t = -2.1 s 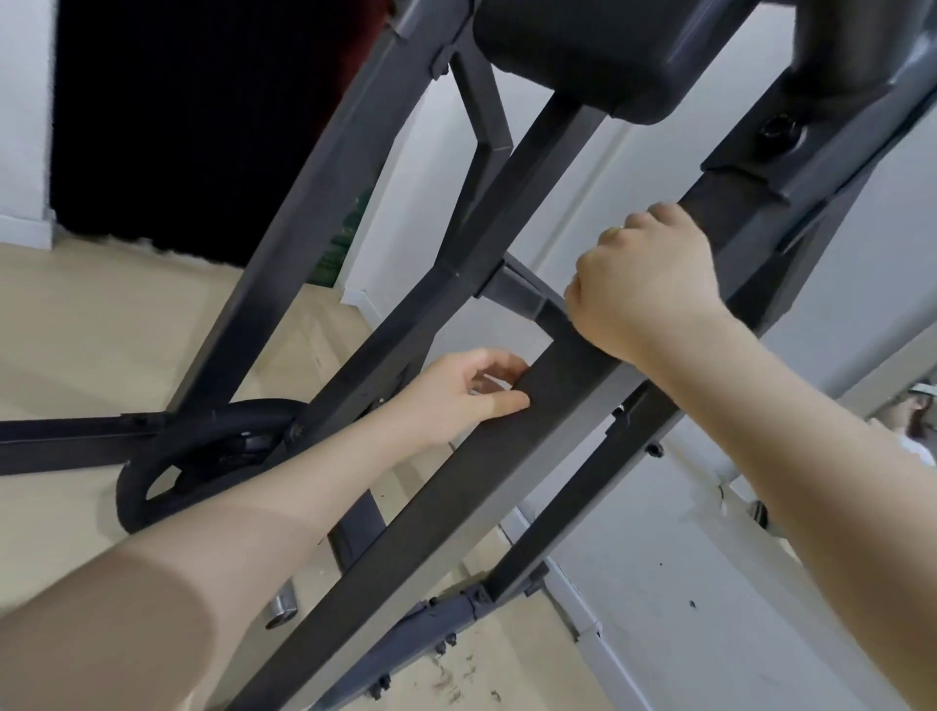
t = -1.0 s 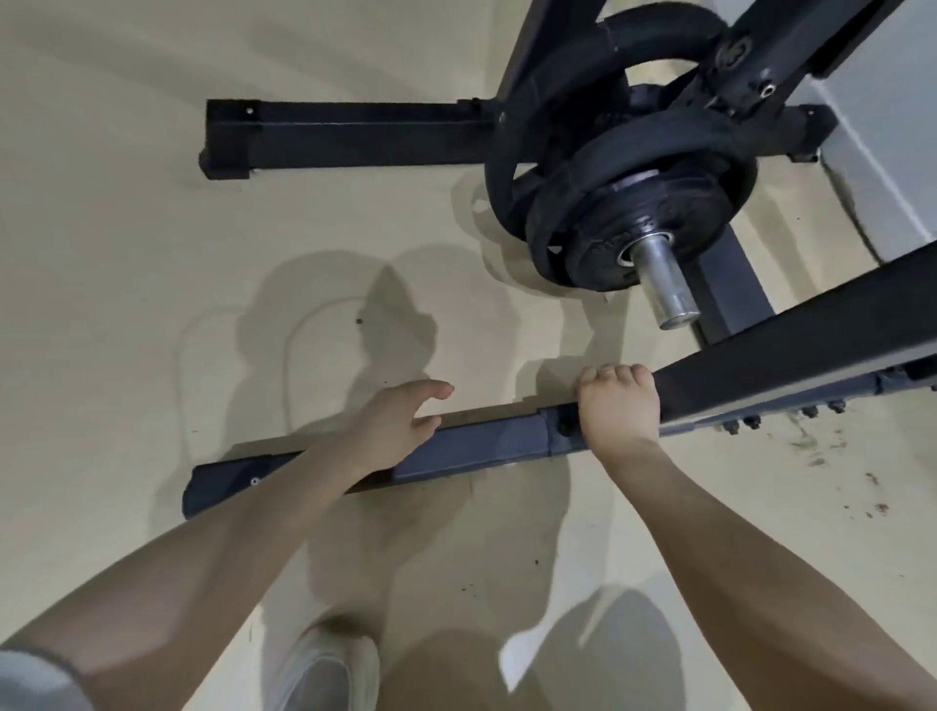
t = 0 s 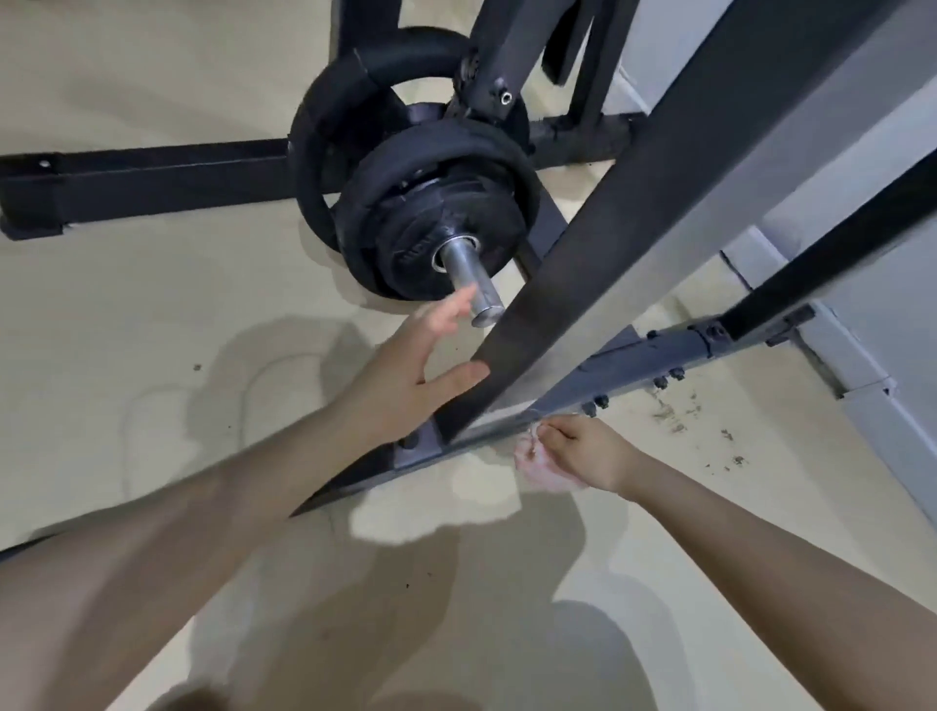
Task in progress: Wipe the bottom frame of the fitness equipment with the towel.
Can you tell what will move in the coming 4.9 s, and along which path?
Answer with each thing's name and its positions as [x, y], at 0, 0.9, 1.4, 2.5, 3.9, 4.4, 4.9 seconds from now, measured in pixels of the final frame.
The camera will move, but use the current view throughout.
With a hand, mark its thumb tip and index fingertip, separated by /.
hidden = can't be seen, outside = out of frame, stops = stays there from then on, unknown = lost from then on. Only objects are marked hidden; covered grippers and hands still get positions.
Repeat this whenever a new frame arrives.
pink and white towel: [542, 462] [702, 277] outside hidden hidden hidden hidden
left hand: [487, 364]/[480, 285] [588, 340]/[526, 249] unknown
right hand: [539, 424]/[541, 449] [694, 269]/[711, 281] outside unknown

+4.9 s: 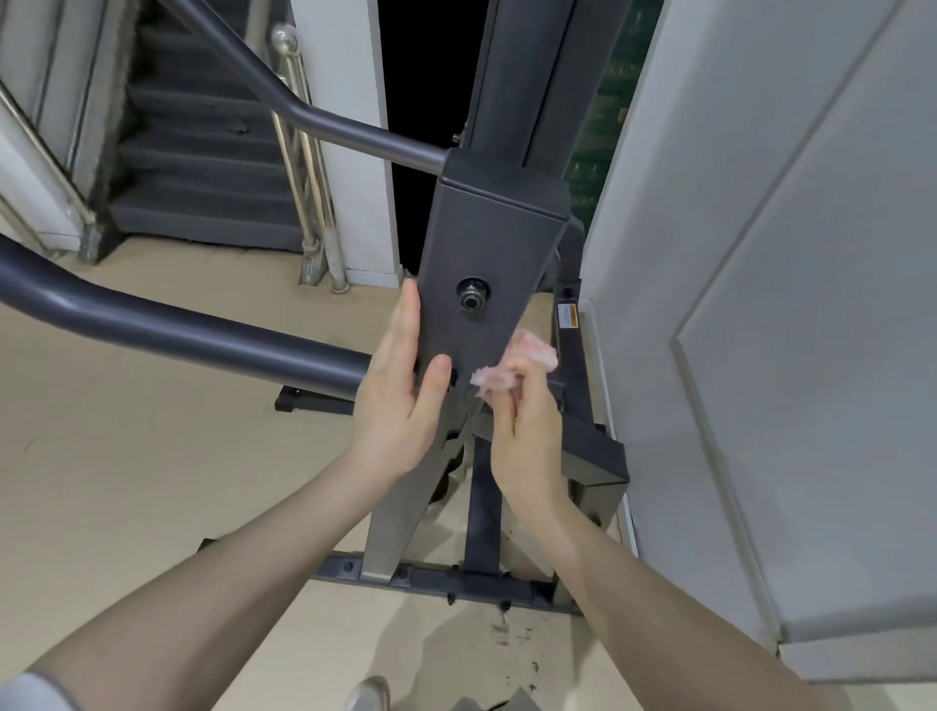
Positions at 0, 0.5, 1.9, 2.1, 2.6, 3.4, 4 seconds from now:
pink and white towel: [517, 364] [544, 410] [534, 422] [535, 427] [567, 440] [564, 435] [516, 422]
left hand: [443, 349]/[409, 277] [462, 438]/[501, 395] [466, 446]/[495, 395] [491, 445]/[517, 398] [493, 476]/[523, 427] [515, 471]/[525, 428] [452, 442]/[481, 415]
right hand: [499, 373]/[489, 369] [501, 431]/[513, 390] [526, 432]/[530, 400] [531, 447]/[539, 393] [560, 462]/[563, 407] [555, 456]/[553, 397] [510, 450]/[522, 388]

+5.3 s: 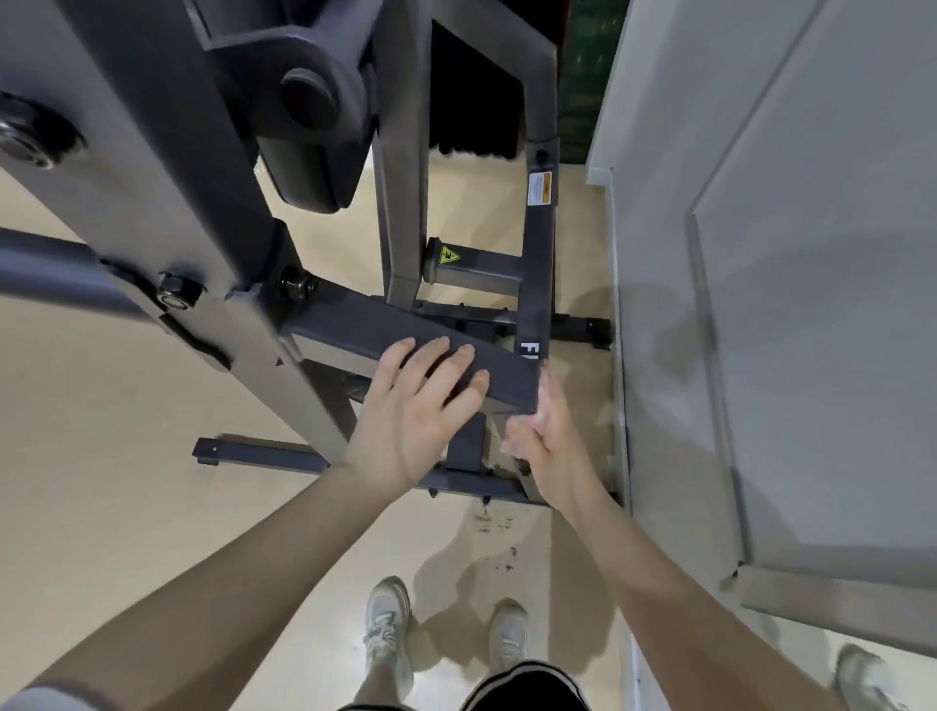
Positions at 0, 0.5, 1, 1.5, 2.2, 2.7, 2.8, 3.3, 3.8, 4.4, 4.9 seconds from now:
pink and white towel: [533, 416] [532, 398] [528, 432] [524, 414] [524, 436] [532, 460] [527, 477] [527, 452] [500, 435] [532, 486] [542, 481]
left hand: [440, 378]/[469, 364] [439, 375]/[468, 365] [443, 449]/[462, 446] [455, 434]/[502, 414] [508, 443]/[505, 406] [506, 442]/[498, 416] [505, 442]/[498, 418] [507, 440]/[500, 407] [461, 451]/[473, 433] [481, 456]/[491, 446] [520, 463]/[514, 428]
right hand: [516, 415]/[523, 354] [501, 415]/[517, 356] [506, 431]/[494, 399] [514, 433]/[487, 416] [515, 445]/[534, 384] [527, 451]/[547, 417] [522, 475]/[548, 426] [519, 448]/[547, 430] [505, 455]/[486, 433] [517, 485]/[510, 477] [544, 474]/[531, 464]

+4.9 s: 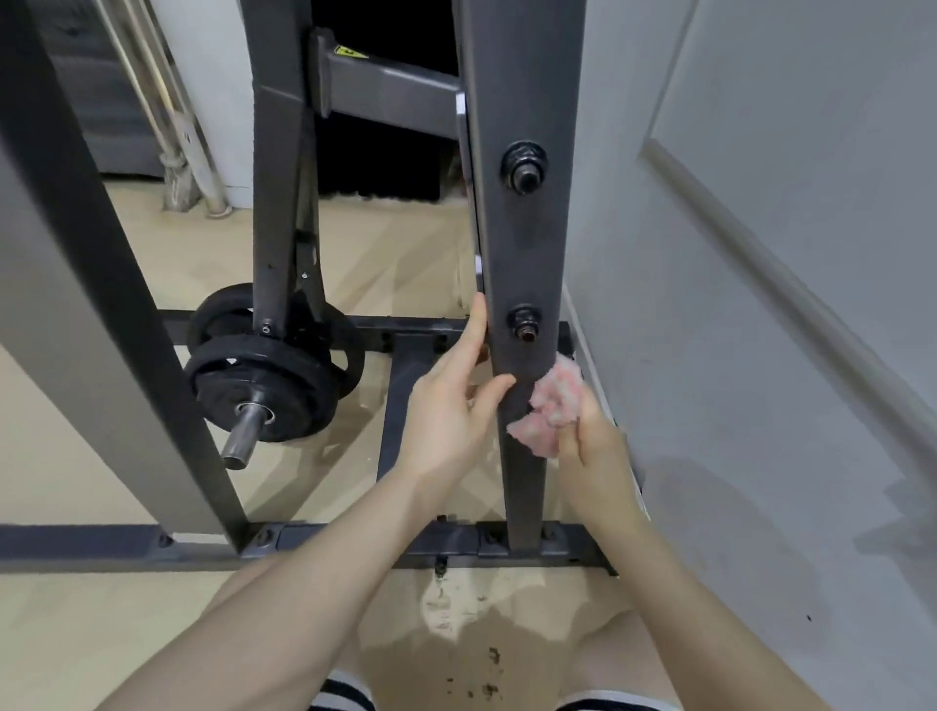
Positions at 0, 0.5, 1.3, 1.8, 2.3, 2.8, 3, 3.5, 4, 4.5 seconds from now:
pink and white towel: [550, 403] [542, 393] [546, 411] [478, 403] [486, 439] [580, 469] [542, 431] [532, 473] [536, 473] [539, 451]
left hand: [503, 376]/[485, 293] [498, 375]/[477, 301] [476, 381]/[486, 323] [393, 435]/[418, 399] [439, 447]/[454, 414] [499, 467]/[494, 412] [510, 446]/[507, 403] [485, 487]/[508, 409] [497, 458]/[495, 407] [496, 457]/[496, 407]
right hand: [552, 388]/[526, 374] [528, 388]/[531, 354] [515, 398]/[527, 363] [502, 439]/[478, 401] [499, 482]/[479, 440] [577, 463]/[570, 443] [524, 426]/[532, 384] [505, 471]/[525, 419] [520, 492]/[541, 432] [525, 441]/[546, 397]

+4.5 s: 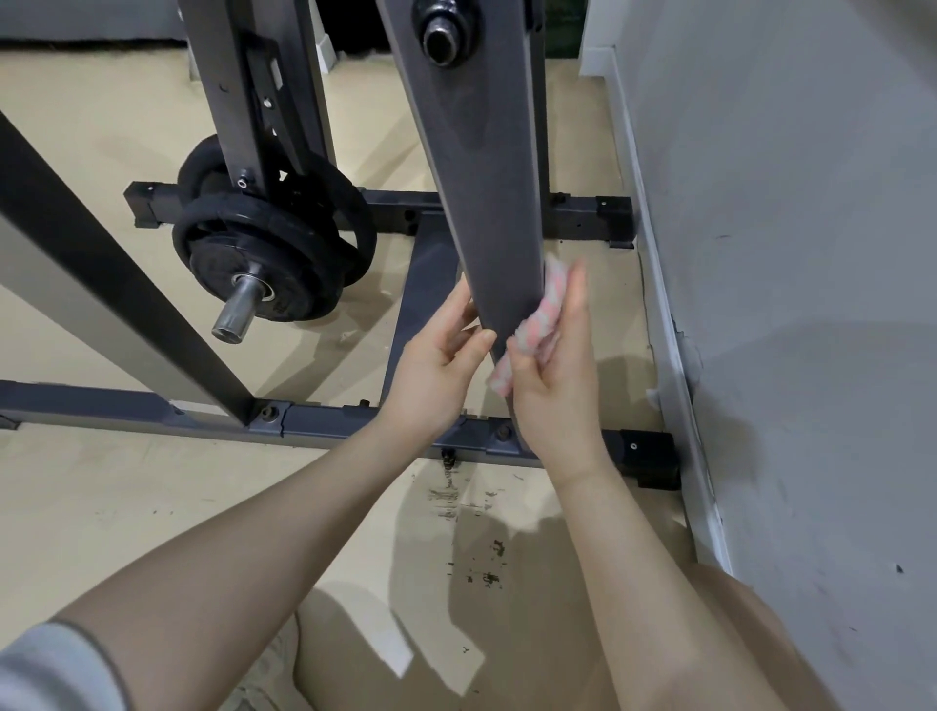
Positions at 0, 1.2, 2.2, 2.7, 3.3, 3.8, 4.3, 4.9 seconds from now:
pink and white towel: [536, 325] [536, 452] [532, 383] [538, 365] [540, 412] [545, 447] [545, 444] [478, 451]
left hand: [484, 334]/[487, 270] [520, 427]/[524, 376] [487, 366]/[525, 365] [484, 363]/[509, 324] [457, 405]/[472, 375] [496, 412]/[521, 390] [501, 409]/[524, 393] [362, 436]/[398, 433]
right hand: [512, 308]/[555, 253] [526, 450]/[542, 418] [515, 378]/[551, 325] [497, 366]/[548, 312] [522, 425]/[545, 378] [539, 437]/[546, 402] [539, 424]/[540, 405] [475, 456]/[479, 446]

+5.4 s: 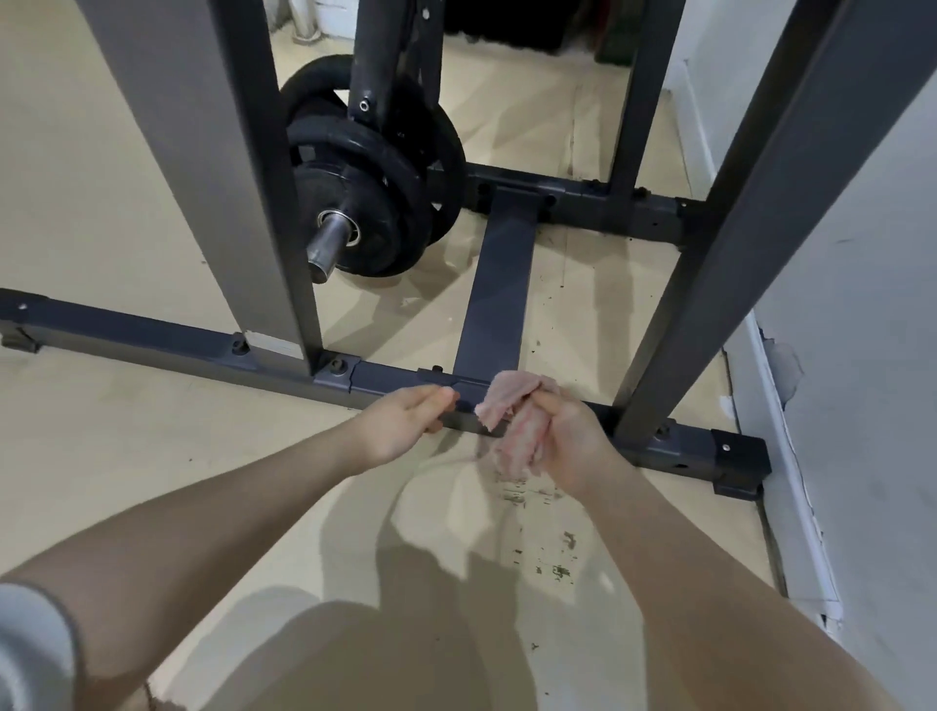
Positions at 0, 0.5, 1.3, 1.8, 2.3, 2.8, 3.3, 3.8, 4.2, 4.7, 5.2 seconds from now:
pink and white towel: [517, 418] [630, 296] [785, 22] outside hidden outside [643, 290] [253, 372] [44, 360] [94, 293] [53, 306]
left hand: [449, 385]/[463, 398] [519, 333]/[536, 326] [589, 311]/[641, 260] [661, 295]/[713, 219] outside [740, 73]/outside [522, 307]/[569, 251] [233, 332]/[266, 305] [27, 362]/[8, 360] [41, 280]/[56, 297] outside/[35, 286]
right hand: [533, 395]/[504, 412] [632, 349]/[600, 317] [809, 159]/[808, 48] [851, 44]/outside unknown

